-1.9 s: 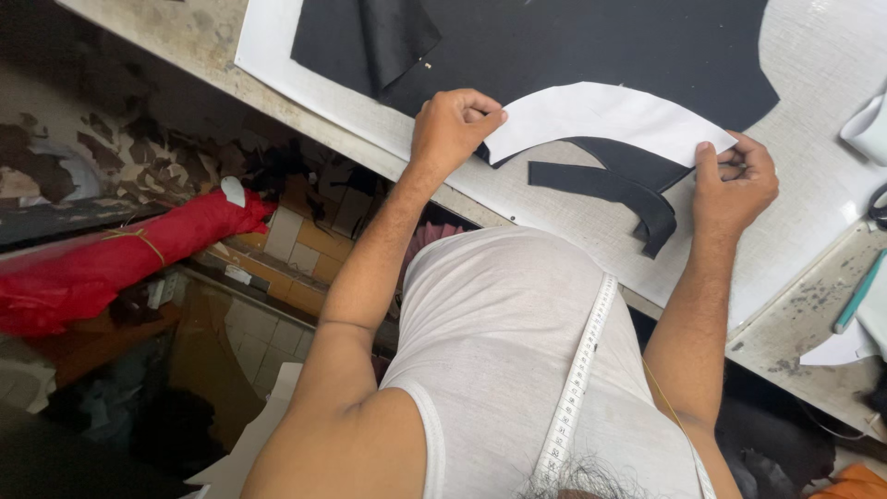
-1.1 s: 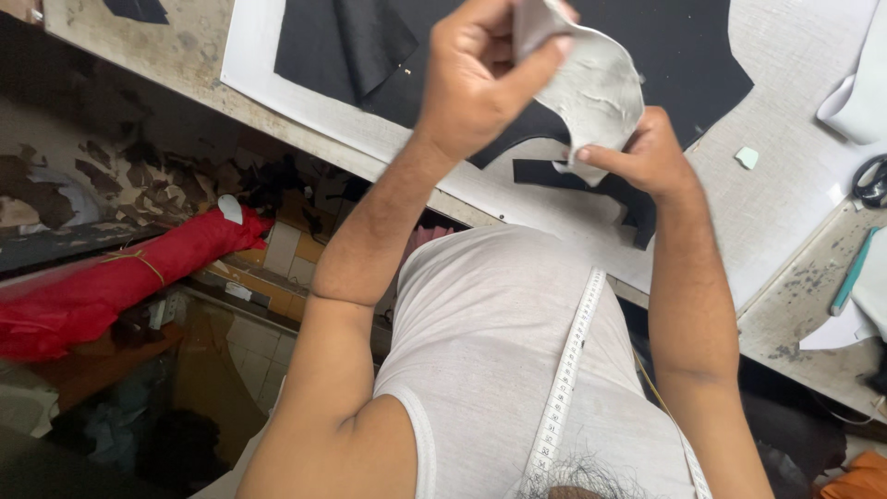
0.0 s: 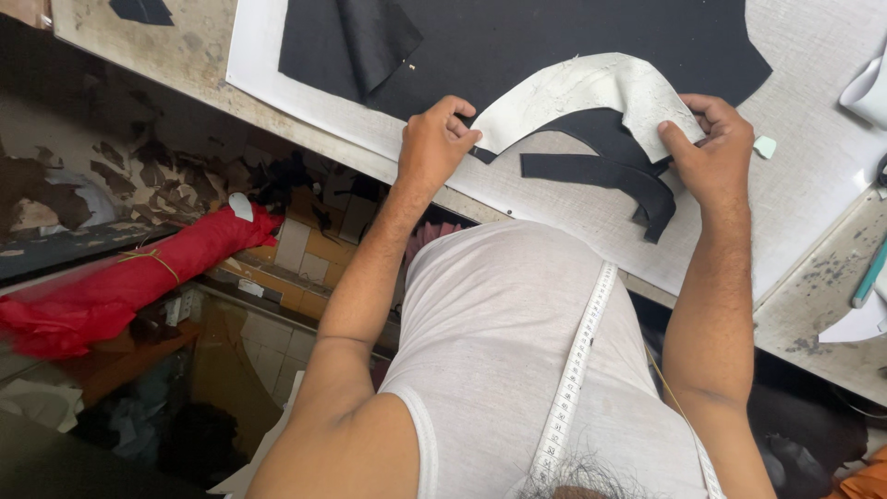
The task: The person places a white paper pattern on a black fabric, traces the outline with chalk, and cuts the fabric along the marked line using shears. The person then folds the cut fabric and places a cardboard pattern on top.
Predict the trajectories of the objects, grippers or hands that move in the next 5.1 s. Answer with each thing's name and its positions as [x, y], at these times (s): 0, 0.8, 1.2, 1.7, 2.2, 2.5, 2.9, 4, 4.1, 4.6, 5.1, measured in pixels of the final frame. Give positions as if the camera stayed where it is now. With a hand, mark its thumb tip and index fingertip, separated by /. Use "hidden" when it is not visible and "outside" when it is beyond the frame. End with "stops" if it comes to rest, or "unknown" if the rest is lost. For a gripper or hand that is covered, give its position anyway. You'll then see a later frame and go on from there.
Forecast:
white curved pattern piece: [589, 82] [615, 107] [584, 111] [596, 110] [592, 114] [588, 110] [596, 111] [605, 101] [602, 99] [588, 103] [594, 102]
left hand: [479, 135]/[472, 116] [500, 165]/[510, 150] [500, 170]/[507, 153] [496, 172]/[503, 150] [498, 173]/[503, 151] [542, 166]/[556, 142] [546, 156]/[556, 134] [535, 146]/[531, 137] [534, 143]/[530, 134] [533, 145]/[529, 138] [527, 150]/[533, 135]
right hand: [666, 126]/[677, 105] [719, 122]/[723, 106] [632, 170]/[635, 150] [646, 166]/[667, 134] [609, 177]/[637, 137] [606, 175]/[634, 136] [645, 186]/[642, 170] [561, 146]/[565, 131] [559, 143]/[562, 133] [551, 134]/[566, 131] [553, 133]/[568, 132]

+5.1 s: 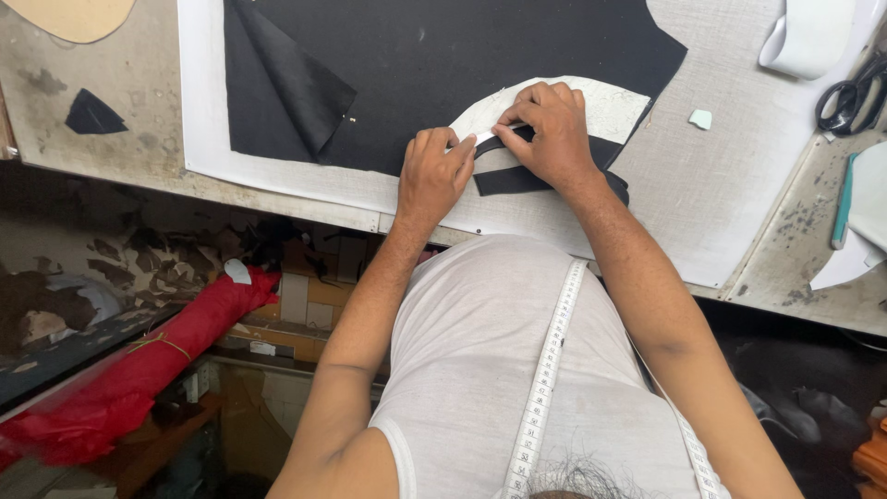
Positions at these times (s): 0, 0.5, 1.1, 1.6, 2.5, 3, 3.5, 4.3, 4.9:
white curved pattern piece: [524, 91] [526, 91] [541, 85] [545, 96] [524, 100] [533, 101] [558, 101] stops
left hand: [474, 152]/[474, 137] [464, 157]/[468, 142] [469, 156]/[472, 139] [469, 158]/[473, 142] [419, 180]/[439, 154] [460, 173]/[467, 154] [516, 145]/[525, 122] stops
right hand: [494, 130]/[508, 126] [498, 129]/[510, 124] [522, 147]/[525, 121] [549, 162]/[569, 120] [547, 158]/[565, 117] [551, 161]/[568, 121] [631, 128]/[653, 111] [645, 127]/[647, 122] [652, 119]/[658, 99]

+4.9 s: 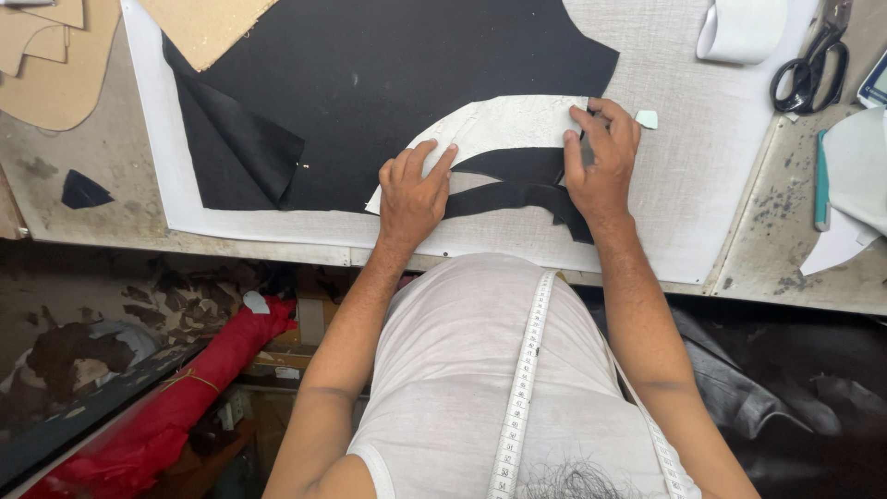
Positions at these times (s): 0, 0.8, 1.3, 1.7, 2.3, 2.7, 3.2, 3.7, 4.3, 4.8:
white curved pattern piece: [475, 128] [471, 131] [463, 123] [458, 127] [439, 120] [445, 115] [448, 122] [442, 121] [455, 121] [459, 122]
pale green tailor's chalk: [647, 119] [647, 119] [641, 121] [603, 111] [481, 100] [474, 80] [584, 69] [601, 55] [593, 67] [592, 70]
left hand: [446, 175]/[453, 149] [454, 180]/[452, 152] [519, 182]/[517, 143] [544, 180]/[538, 135] [539, 169]/[522, 135] [542, 166]/[527, 123] [548, 172]/[537, 121] [545, 169]/[530, 118] [552, 171]/[540, 122] [555, 172]/[545, 122]
right hand: [573, 135]/[573, 116] [644, 139]/[654, 111] [639, 128]/[649, 124] [603, 119]/[611, 104] [470, 110]/[463, 102] [465, 90]/[461, 79] [581, 79]/[583, 68] [588, 69]/[591, 50] [593, 74]/[594, 64] [593, 79]/[592, 70]

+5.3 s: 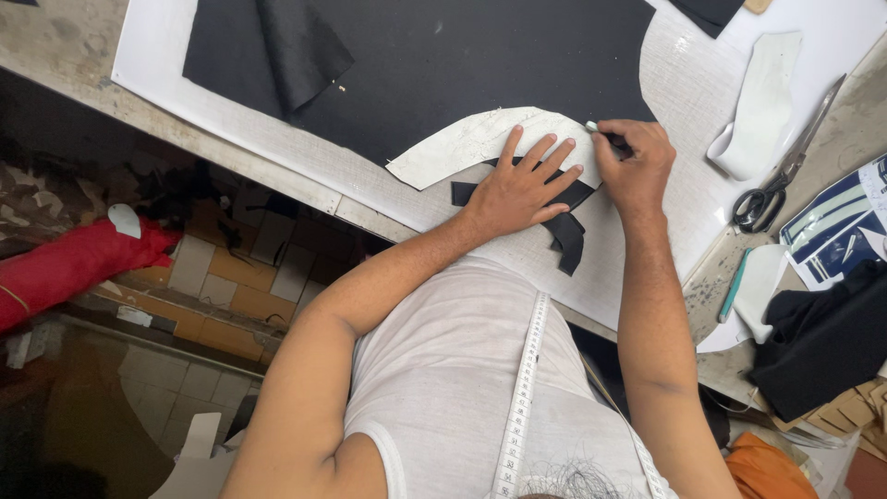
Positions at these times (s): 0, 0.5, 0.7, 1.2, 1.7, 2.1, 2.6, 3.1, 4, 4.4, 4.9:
white curved pattern piece: [502, 132] [501, 130] [500, 128] [496, 126] [498, 117] [455, 142] [491, 121] [506, 116] [479, 135] [482, 134] [497, 127]
pale green tailor's chalk: [592, 126] [589, 119] [572, 111] [512, 98] [383, 154] [426, 126] [482, 91] [477, 99] [468, 112] [471, 108] [520, 97]
left hand: [566, 215]/[577, 169] [567, 214]/[577, 169] [568, 212]/[575, 166] [568, 206]/[561, 168] [563, 209]/[577, 159] [567, 182]/[563, 146] [562, 201]/[554, 162] [566, 206]/[581, 158] [557, 192]/[547, 190] [564, 200]/[550, 183] [565, 207]/[561, 166]
right hand: [601, 135]/[603, 129] [598, 129]/[600, 123] [581, 116]/[582, 112] [525, 101]/[523, 94] [405, 152]/[389, 145] [438, 128]/[433, 120] [497, 93]/[494, 88] [432, 160]/[427, 155] [481, 113]/[480, 107] [481, 109]/[481, 103] [530, 97]/[529, 94]

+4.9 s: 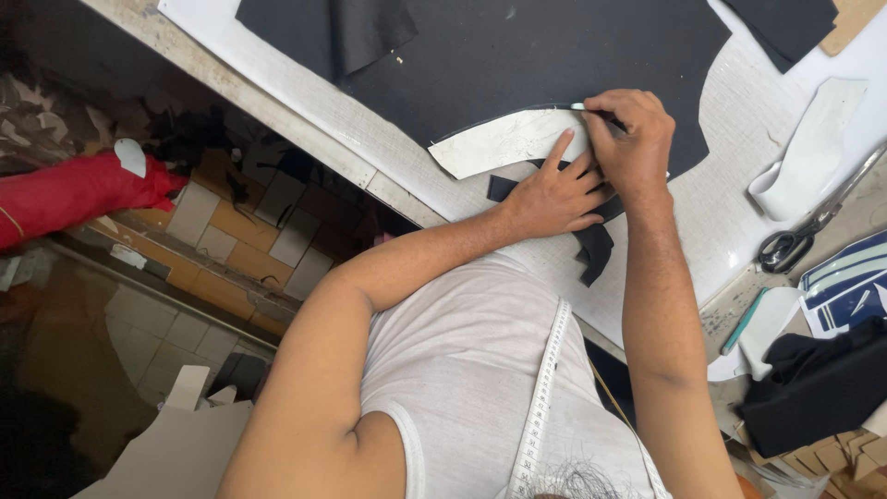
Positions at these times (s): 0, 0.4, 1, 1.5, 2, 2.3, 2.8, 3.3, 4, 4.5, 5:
white curved pattern piece: [546, 133] [548, 133] [536, 139] [539, 133] [415, 4] [403, 35] stops
pale green tailor's chalk: [578, 107] [582, 110] [687, 230] [681, 239] [683, 243] [684, 241] [465, 184] [455, 183] [460, 182] [453, 187] [499, 166]
left hand: [599, 223]/[602, 182] [600, 224]/[599, 187] [594, 231]/[614, 188] [570, 231]/[586, 176] [439, 101]/[424, 42] [442, 137]/[456, 114] [463, 190]/[451, 147] [461, 193]/[452, 149] [466, 195]/[452, 150] [463, 195]/[454, 151] [468, 200]/[454, 154]
right hand: [588, 108]/[589, 105] [592, 114]/[593, 109] [685, 237]/[700, 234] [679, 249]/[699, 242] [677, 257]/[691, 244] [680, 247]/[687, 238] [477, 186]/[475, 178] [466, 187]/[461, 177] [475, 186]/[468, 176] [468, 190]/[460, 179] [511, 166]/[508, 164]

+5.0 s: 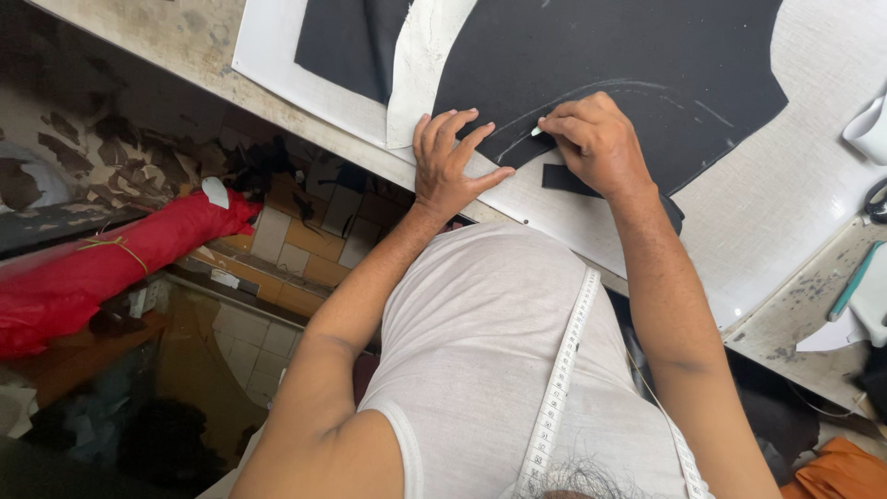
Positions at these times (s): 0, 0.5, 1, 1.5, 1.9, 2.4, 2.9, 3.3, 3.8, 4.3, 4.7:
pale green tailor's chalk: [536, 132] [608, 100] [662, 101] [646, 105] [706, 128] [744, 165] [773, 215] [774, 216] [791, 223] stops
curved black fabric strip: [577, 182] [577, 182] [577, 182] [577, 182] [577, 182] [577, 182] [577, 182] [577, 182] [577, 182] [577, 182] [809, 240]
left hand: [512, 173]/[490, 129] [512, 175]/[490, 131] [513, 177]/[492, 134] [514, 179]/[496, 137] [512, 184]/[493, 141] [511, 184]/[492, 140] [511, 178]/[506, 148] [568, 215]/[578, 213] [575, 208]/[572, 205] [571, 189]/[574, 186] [587, 215]/[589, 201]
right hand: [549, 130]/[545, 128] [623, 100]/[617, 103] [668, 106]/[665, 104] [645, 113]/[647, 106] [702, 135]/[704, 131] [737, 176]/[740, 170] [762, 222]/[774, 220] [767, 231]/[776, 221] [791, 241]/[770, 245] [790, 256]/[802, 245] [668, 240]/[679, 242]

